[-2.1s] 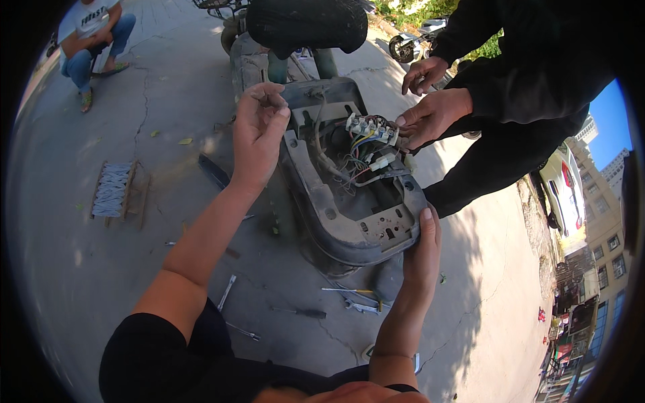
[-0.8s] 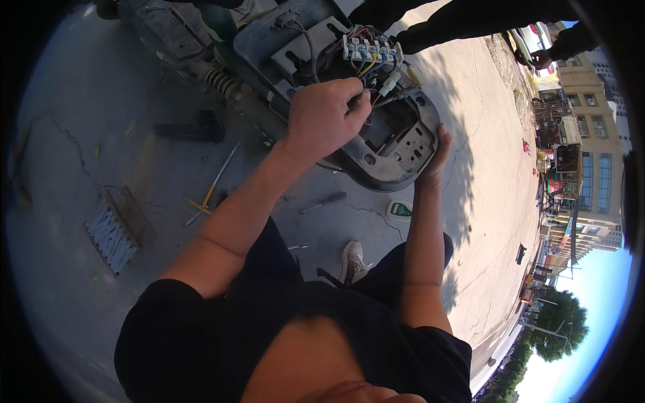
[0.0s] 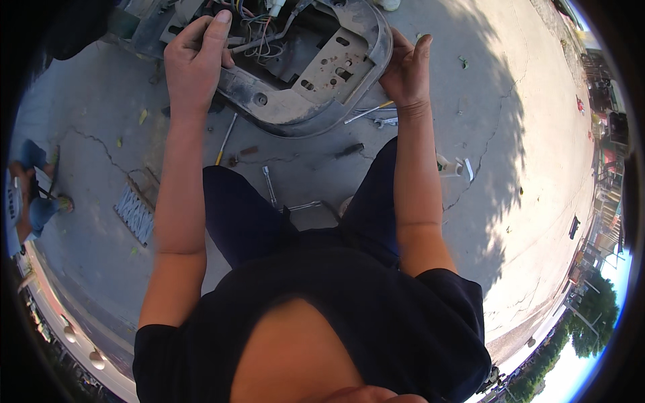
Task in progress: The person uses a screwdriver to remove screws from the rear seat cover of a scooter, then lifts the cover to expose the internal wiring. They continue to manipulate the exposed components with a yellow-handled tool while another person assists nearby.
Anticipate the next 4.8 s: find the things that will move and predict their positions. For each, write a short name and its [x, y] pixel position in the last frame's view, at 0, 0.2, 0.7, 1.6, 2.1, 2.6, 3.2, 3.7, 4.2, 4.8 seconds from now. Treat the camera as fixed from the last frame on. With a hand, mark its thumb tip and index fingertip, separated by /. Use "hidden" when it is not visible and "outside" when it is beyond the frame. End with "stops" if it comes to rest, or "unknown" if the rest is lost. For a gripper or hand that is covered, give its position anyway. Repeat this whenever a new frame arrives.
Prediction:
yellow T-handle socket wrench: [377, 108] [384, 107] [374, 105] [488, 47] [522, 105] hidden hidden hidden hidden hidden
white terminal block with wires: [245, 3] [245, 3] [245, 3] [245, 3] outside outside outside outside stops
left hand: [224, 16]/[228, 42] [212, 21]/[214, 45] [196, 35]/[195, 63] [234, 9]/[232, 16] outside outside outside outside outside outside
right hand: [419, 38]/[379, 24] [372, 89]/[368, 92] [362, 103]/[357, 103] [502, 33]/[476, 25] [579, 64]/[542, 32] unknown

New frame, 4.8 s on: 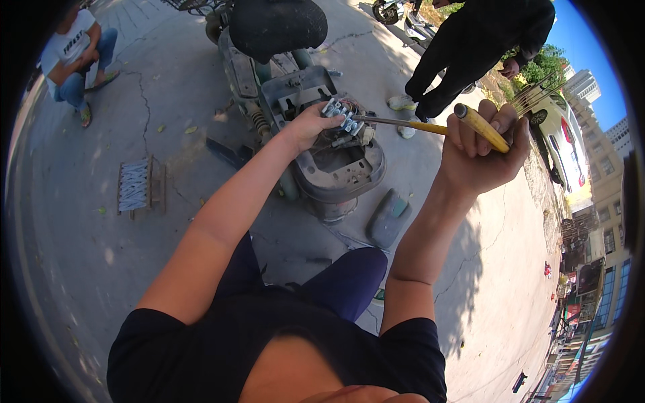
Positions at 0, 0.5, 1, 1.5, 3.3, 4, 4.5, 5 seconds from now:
yellow T-handle socket wrench: [427, 127] [418, 121] [412, 122] [410, 120] [395, 101] [376, 108] [394, 114] [383, 117]
right hand: [525, 122]/[497, 136] [506, 104]/[475, 116] [502, 104]/[469, 119] [500, 98]/[468, 112] [486, 64]/[454, 51] [410, 93]/[469, 57] [459, 67]/[465, 55] [468, 80]/[454, 57]

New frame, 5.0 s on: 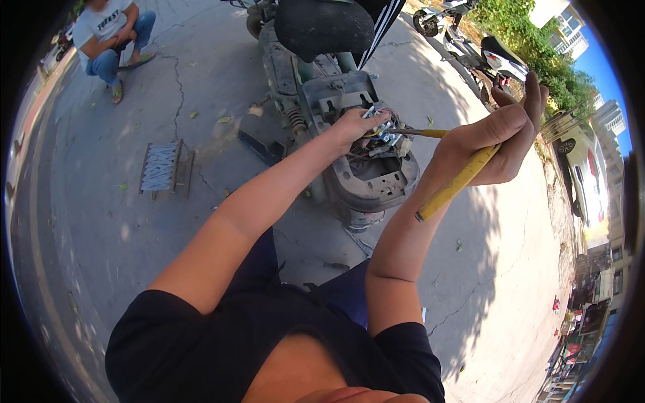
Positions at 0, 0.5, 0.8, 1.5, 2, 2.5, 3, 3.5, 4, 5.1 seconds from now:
yellow T-handle socket wrench: [433, 133] [440, 134] [443, 139] [434, 130] [443, 134] [426, 125] [421, 125] [425, 128] [424, 128] [400, 140]
left hand: [386, 116]/[388, 121] [387, 119]/[385, 125] [384, 107]/[385, 123] [381, 103]/[375, 122] [380, 104]/[377, 123] [382, 105]/[380, 121] [383, 108]/[379, 127] [379, 109]/[380, 124] [380, 107]/[376, 127] [386, 107]/[383, 126]
right hand: [519, 108]/[506, 82] [517, 111]/[486, 93] [522, 121]/[490, 100] [507, 105]/[505, 71] [501, 100]/[494, 70] [490, 89]/[481, 68] [437, 91]/[435, 97] [434, 106]/[431, 115] [434, 104]/[431, 112] [436, 149]/[425, 137]

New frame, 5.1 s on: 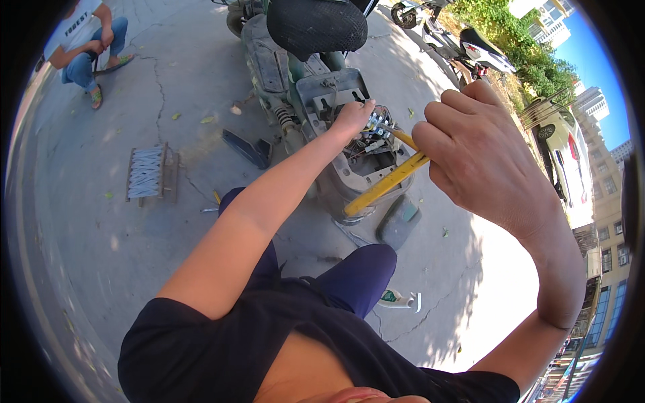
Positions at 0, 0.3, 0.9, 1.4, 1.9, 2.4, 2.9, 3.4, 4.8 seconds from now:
yellow T-handle socket wrench: [406, 139] [385, 129] [456, 103] [448, 93] [445, 90] [425, 84] [427, 81] [413, 81] [398, 58]
right hand: [437, 146]/[429, 137] [421, 120]/[429, 119] [492, 76]/[493, 85] [478, 68]/[481, 74] [468, 62]/[472, 71] [436, 52]/[449, 61] [454, 47]/[461, 44] [437, 34]/[450, 42] [390, 44]/[393, 27]

